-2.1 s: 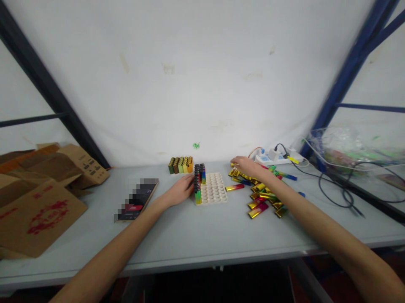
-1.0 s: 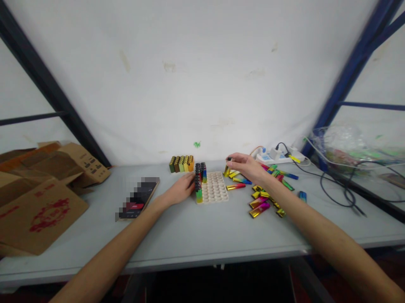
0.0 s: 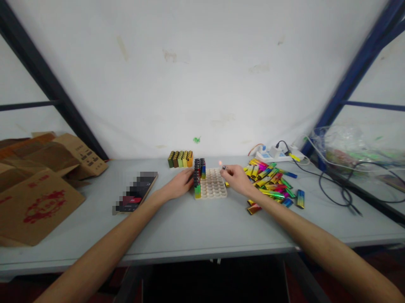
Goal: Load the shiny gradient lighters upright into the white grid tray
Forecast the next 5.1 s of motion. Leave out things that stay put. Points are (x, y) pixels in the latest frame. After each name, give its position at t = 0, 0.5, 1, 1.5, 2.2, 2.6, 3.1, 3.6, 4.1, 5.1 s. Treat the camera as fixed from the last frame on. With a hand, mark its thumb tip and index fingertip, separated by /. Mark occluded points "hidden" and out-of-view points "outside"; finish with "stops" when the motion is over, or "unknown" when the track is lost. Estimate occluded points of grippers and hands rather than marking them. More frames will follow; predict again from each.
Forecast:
gold and red gradient lighter: (225, 170) (220, 171) (205, 175) stops
left hand: (195, 179)/(201, 174) (194, 180)/(201, 174) (196, 179)/(202, 174) (195, 179)/(202, 175) (238, 298)/(234, 292) outside/(290, 297) (203, 194)/(199, 201) (189, 164)/(193, 162) (192, 175)/(194, 176) (191, 176)/(193, 177)
right hand: (220, 171)/(229, 178) (213, 171)/(215, 172) (205, 171)/(207, 173) (201, 176)/(206, 178) (228, 160)/(226, 169) (232, 160)/(231, 168) (237, 172)/(233, 169) (232, 170)/(227, 169) (223, 169)/(225, 168) (222, 168)/(232, 177)

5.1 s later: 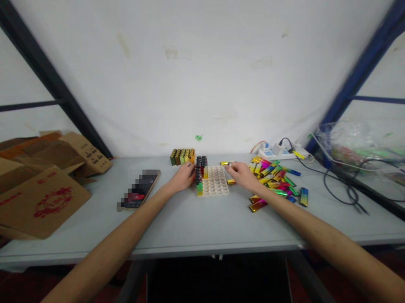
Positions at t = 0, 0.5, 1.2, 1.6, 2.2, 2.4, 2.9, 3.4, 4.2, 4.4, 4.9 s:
gold gradient lighter: (229, 167) (224, 169) (207, 176) (206, 176) (206, 176) (206, 176) (206, 176) (206, 176) (206, 176) (206, 176) hidden
gold and silver gradient lighter: (225, 163) (225, 163) (225, 163) (226, 163) (227, 163) (229, 163) (223, 164) (226, 162) (227, 168) (226, 168) (212, 181)
right hand: (224, 166)/(235, 175) (218, 167)/(220, 171) (207, 173)/(207, 173) (207, 176)/(215, 178) (232, 163)/(231, 163) (233, 164)/(232, 162) (226, 162)/(224, 162) (223, 160)/(220, 165) (226, 164)/(231, 173) (224, 161)/(225, 174) (213, 173)/(215, 179)

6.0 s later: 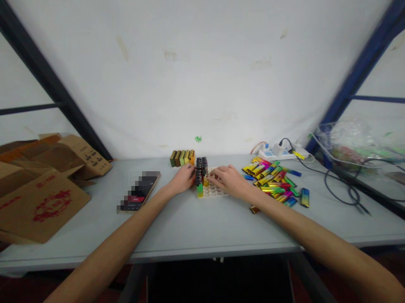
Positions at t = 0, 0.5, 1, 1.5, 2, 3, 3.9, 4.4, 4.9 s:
red and gold gradient lighter: hidden (235, 183) (234, 169) (236, 167) (231, 171) (224, 171) (207, 182) stops
blue and gold gradient lighter: (248, 178) (248, 178) (248, 178) (248, 178) (248, 178) (248, 178) (248, 178) (243, 177) (238, 174)
right hand: (210, 179)/(214, 178) (228, 171)/(227, 168) (231, 171)/(231, 169) (227, 166)/(230, 166) (224, 166)/(228, 178) (218, 172)/(221, 176) (206, 183)/(209, 181) (237, 183)/(238, 183) (238, 176)/(238, 175)

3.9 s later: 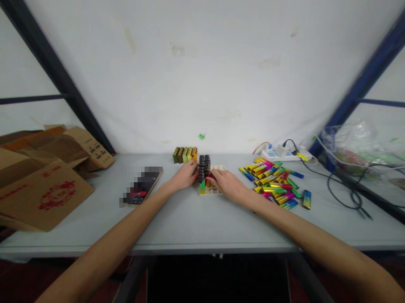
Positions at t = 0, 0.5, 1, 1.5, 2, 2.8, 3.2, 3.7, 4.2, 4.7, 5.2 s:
blue and gold gradient lighter: (247, 174) (247, 175) (240, 172) (233, 162) (228, 167) (237, 163) (235, 168) (234, 168) (230, 166) (213, 183) (209, 183)
right hand: (208, 180)/(210, 178) (238, 182)/(240, 182) (240, 175)/(239, 174) (230, 166)/(227, 169) (227, 168)/(223, 160) (229, 161)/(235, 172) (229, 167)/(235, 177) (227, 167)/(234, 176) (224, 167)/(227, 172) (213, 182)/(219, 185) (208, 187)/(211, 183)

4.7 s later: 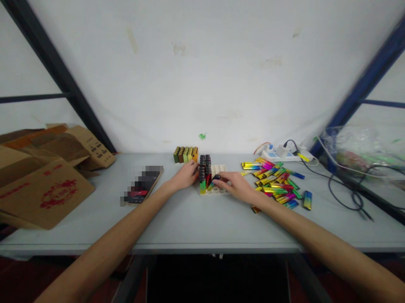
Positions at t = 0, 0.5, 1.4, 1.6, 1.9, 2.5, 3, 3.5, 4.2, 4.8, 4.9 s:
green and gold gradient lighter: hidden hidden (245, 167) (241, 160) (238, 163) (232, 164) (230, 169) (228, 174) (211, 186) stops
right hand: (214, 182)/(219, 185) (208, 187)/(211, 183) (242, 168)/(242, 168) (240, 161)/(237, 161) (233, 162)/(234, 165) (227, 163)/(233, 174) (225, 169)/(233, 178) (221, 172)/(224, 179) (211, 186)/(216, 187) (206, 192)/(214, 192) (207, 192)/(214, 191)

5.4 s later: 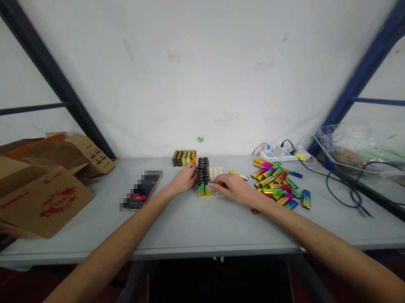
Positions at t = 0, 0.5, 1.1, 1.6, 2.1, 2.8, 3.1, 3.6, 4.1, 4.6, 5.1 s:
shiny gold gradient lighter: hidden hidden hidden hidden (244, 171) (231, 161) (231, 165) (228, 172) (232, 164) (232, 168) (227, 168)
right hand: (210, 187)/(217, 189) (214, 184)/(208, 167) (226, 168)/(222, 161) (241, 173)/(242, 171) (238, 175)/(238, 175) (230, 165)/(227, 170) (227, 168)/(226, 163) (226, 171)/(224, 173) (227, 165)/(232, 173) (227, 167)/(236, 177) (225, 164)/(226, 169)

